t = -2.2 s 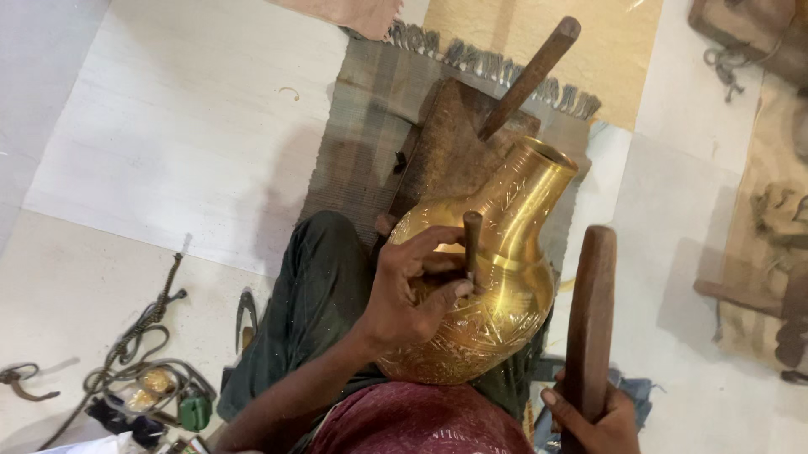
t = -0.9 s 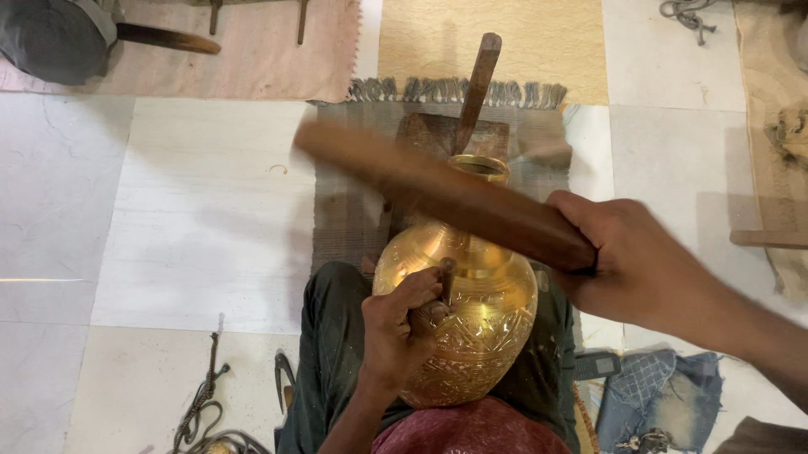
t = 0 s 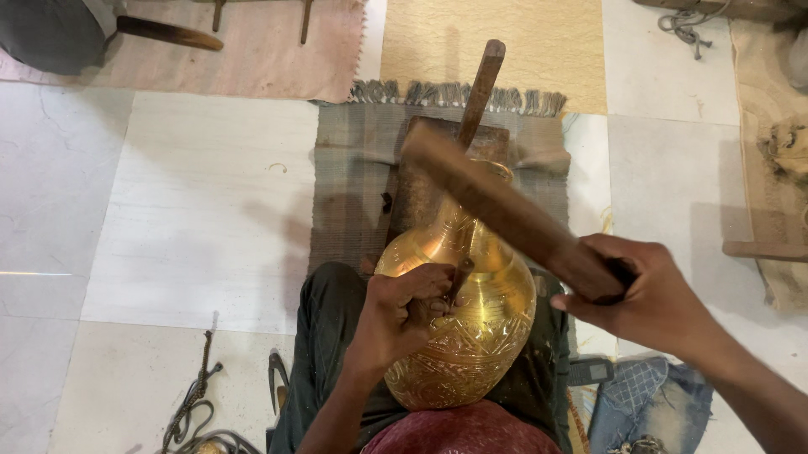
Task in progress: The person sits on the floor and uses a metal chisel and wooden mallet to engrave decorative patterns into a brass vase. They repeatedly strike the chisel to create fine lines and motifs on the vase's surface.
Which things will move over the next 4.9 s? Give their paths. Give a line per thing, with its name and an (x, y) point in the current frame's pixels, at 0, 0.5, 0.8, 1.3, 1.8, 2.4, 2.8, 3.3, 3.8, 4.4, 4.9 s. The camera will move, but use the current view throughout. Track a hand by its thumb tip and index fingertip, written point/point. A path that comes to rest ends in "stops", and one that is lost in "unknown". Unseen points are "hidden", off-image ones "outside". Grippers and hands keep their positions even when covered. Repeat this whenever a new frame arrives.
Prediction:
wooden mallet: (515, 212) (480, 196) (451, 228) (483, 178) (467, 216) (457, 267) (481, 229) (468, 214) (473, 258) (459, 235) (523, 230)
metal chisel: (460, 282) (451, 283) (450, 283) (456, 285) (457, 286) (448, 302) (458, 291) (459, 292) (456, 296) (458, 294) (411, 287)
left hand: (450, 314)/(456, 270) (436, 301)/(448, 284) (436, 306)/(447, 280) (444, 305)/(450, 284) (433, 319)/(450, 285) (427, 309)/(444, 297) (435, 305)/(446, 290) (436, 329)/(445, 282) (457, 321)/(451, 286) (433, 320)/(444, 288) (433, 311)/(424, 285)
right hand: (560, 305)/(568, 276) (562, 282)/(567, 272) (557, 289)/(542, 265) (549, 277)/(564, 259) (572, 288)/(562, 258) (600, 311)/(582, 285) (585, 289)/(579, 256) (566, 285)/(557, 252) (578, 294)/(568, 273) (578, 293)/(572, 258) (539, 350)/(544, 316)

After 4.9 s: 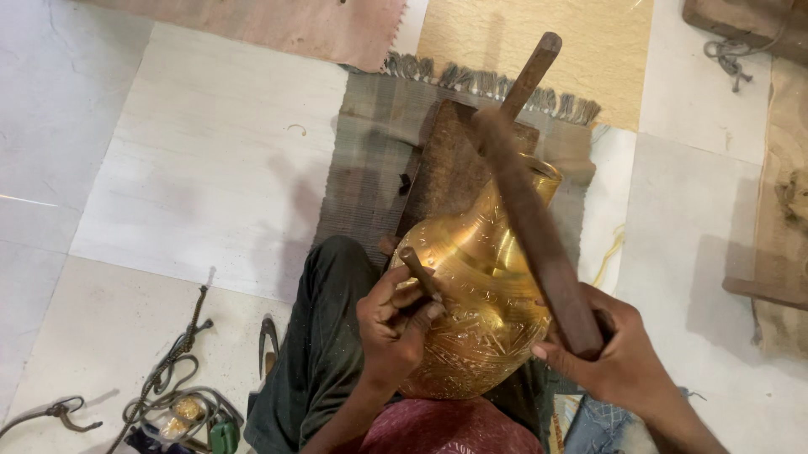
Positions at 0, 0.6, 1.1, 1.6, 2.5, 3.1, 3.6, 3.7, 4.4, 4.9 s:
wooden mallet: (539, 235) (451, 205) (444, 269) (484, 256) (479, 242) (503, 272) (495, 269) (487, 250) (494, 262) (478, 277)
metal chisel: (420, 274) (443, 293) (455, 306) (465, 297) (467, 295) (468, 302) (466, 304) (467, 297) (465, 300) (466, 310)
left hand: (438, 301)/(434, 274) (438, 296)/(446, 278) (435, 303)/(456, 285) (449, 294)/(467, 292) (450, 299)/(466, 288) (449, 303)/(471, 286) (450, 298)/(468, 299) (445, 295)/(468, 285) (445, 296)/(472, 287) (445, 300)/(469, 298)
right hand: (536, 355)/(545, 323) (575, 328)/(557, 276) (590, 298)/(544, 269) (600, 327)/(576, 283) (600, 331)/(596, 289) (642, 344)/(623, 302) (636, 339)/(619, 295) (619, 337)/(602, 295) (654, 334)/(644, 310) (646, 344)/(634, 319)

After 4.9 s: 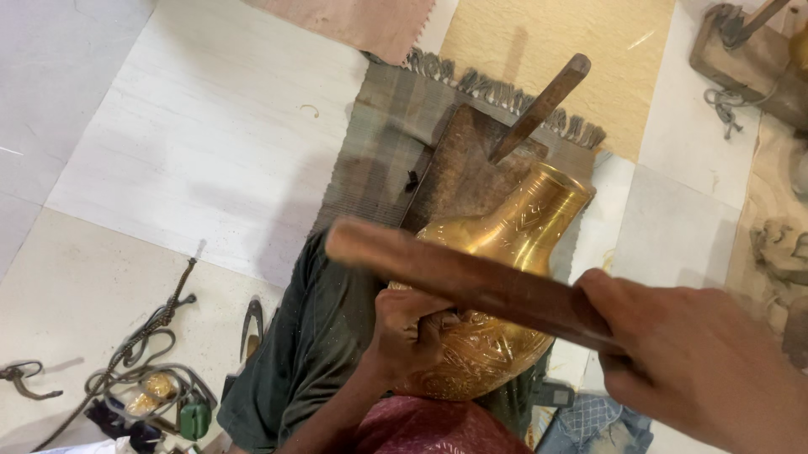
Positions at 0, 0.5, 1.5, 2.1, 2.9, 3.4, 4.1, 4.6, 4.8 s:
wooden mallet: (475, 282) (472, 280) (551, 248) (437, 203) (430, 236) (429, 237) (441, 229) (435, 228) (425, 218)
metal chisel: (460, 314) (459, 313) (434, 259) (424, 270) (423, 286) (428, 288) (423, 276) (431, 286) (434, 286)
left hand: (439, 302)/(464, 303) (433, 310)/(462, 300) (444, 282)/(440, 246) (416, 296)/(429, 262) (407, 295)/(423, 265) (417, 287)/(432, 264) (411, 290)/(428, 260) (421, 291)/(439, 284) (420, 288)/(443, 273)
right hand: (631, 366)/(621, 340) (613, 372)/(597, 326) (543, 355)/(557, 330) (555, 286)/(550, 266) (533, 291)/(509, 249) (553, 285)/(538, 263) (577, 287)/(561, 254) (558, 316)/(537, 284) (555, 316)/(549, 295)

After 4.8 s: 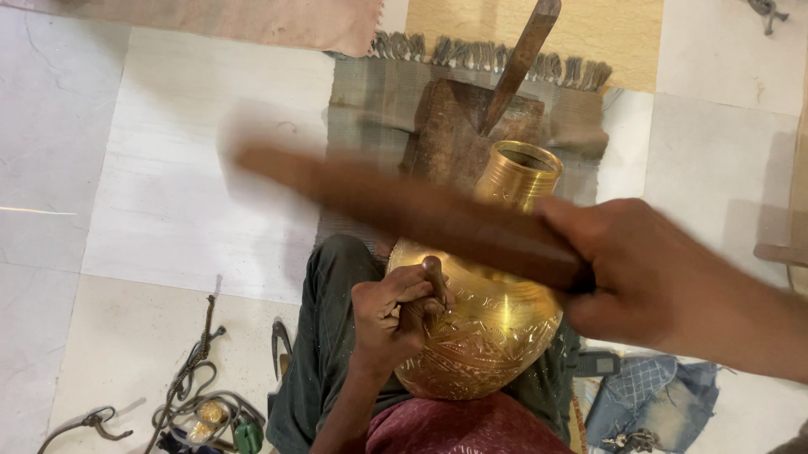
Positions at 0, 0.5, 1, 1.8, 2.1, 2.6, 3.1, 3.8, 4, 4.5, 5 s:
wooden mallet: (414, 214) (449, 250) (425, 244) (512, 204) (513, 250) (556, 248) (572, 255) (692, 275) (697, 300) (803, 246) (661, 270)
metal chisel: (438, 281) (442, 293) (446, 302) (458, 276) (457, 282) (487, 280) (499, 279) (517, 284) (523, 286) (529, 281) (446, 241)
left hand: (425, 285)/(443, 268) (429, 286)/(442, 286) (427, 293)/(441, 293) (439, 289)/(453, 273) (442, 291)/(451, 273) (453, 298)/(486, 268) (447, 303)/(495, 262) (456, 294)/(512, 268) (462, 287)/(516, 269) (474, 292)/(522, 267) (459, 261)/(459, 229)
right hand: (568, 293)/(559, 270) (608, 292)/(589, 271) (599, 329)/(588, 297) (615, 318)/(615, 279) (631, 320)/(627, 281) (645, 327)/(651, 288) (659, 344)/(657, 296) (690, 338)/(703, 305) (705, 359)/(722, 311) (712, 358)/(734, 337) (626, 362)/(641, 336)

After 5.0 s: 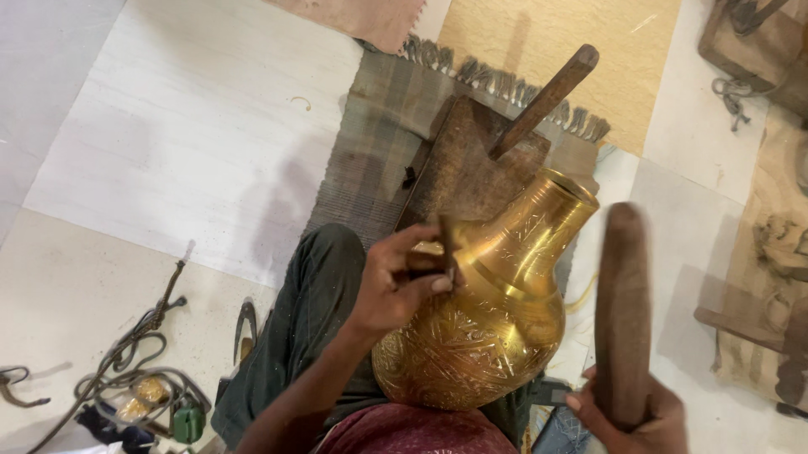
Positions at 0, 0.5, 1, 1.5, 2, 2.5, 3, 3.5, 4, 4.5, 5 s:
wooden mallet: (624, 315) (588, 271) (536, 223) (566, 169) (511, 249) (527, 200) (498, 230) (549, 187) (510, 212) (489, 257) (506, 245)
metal chisel: (448, 251) (450, 271) (468, 271) (478, 278) (479, 292) (469, 281) (471, 288) (474, 297) (470, 287) (462, 304) (471, 288)
left hand: (456, 273)/(464, 242) (443, 280)/(458, 274) (458, 289)/(470, 268) (464, 293)/(482, 268) (445, 297)/(477, 274) (453, 289)/(471, 276) (450, 296)/(466, 287) (442, 298)/(473, 282) (451, 295)/(468, 280) (447, 293)/(474, 285) (445, 302)/(464, 280)
right hand: (580, 396)/(596, 373) (554, 397)/(569, 364) (631, 327)/(625, 288) (609, 313)/(631, 284) (618, 358)/(621, 310) (593, 328)/(604, 289) (607, 334)/(613, 296) (595, 317)/(619, 290) (596, 322)/(595, 277) (603, 348)/(600, 305) (625, 338)/(618, 293)

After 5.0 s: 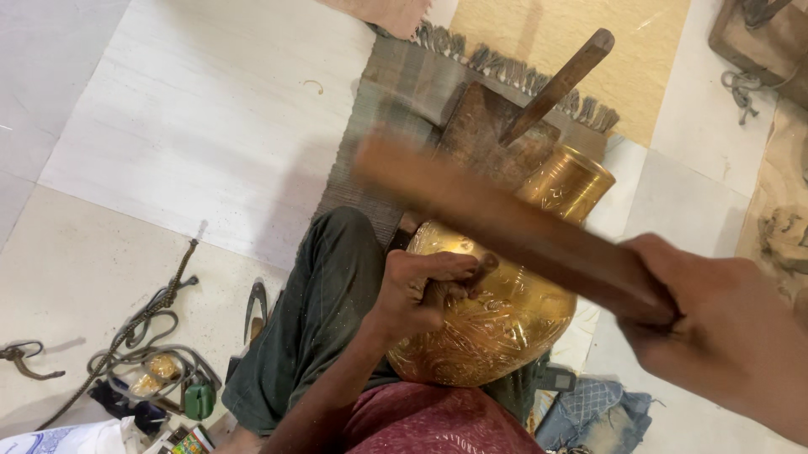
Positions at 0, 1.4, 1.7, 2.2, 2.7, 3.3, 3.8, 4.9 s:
wooden mallet: (515, 230) (491, 252) (492, 252) (523, 227) (529, 195) (480, 268) (474, 264) (518, 226)
metal chisel: (480, 272) (472, 286) (473, 290) (478, 287) (472, 286) (466, 299) (453, 297) (471, 267)
left hand: (453, 286)/(473, 263) (443, 283)/(476, 274) (443, 287)/(476, 273) (447, 284)/(473, 277) (444, 282)/(469, 276) (444, 299)/(467, 287) (448, 276)/(461, 279) (452, 267)/(480, 256)
right hand: (632, 321)/(626, 277) (617, 336)/(612, 292) (625, 340)/(618, 290) (626, 333)/(636, 279) (607, 320)/(609, 278) (630, 356)/(628, 323) (601, 349)/(594, 303) (613, 311)/(610, 275)

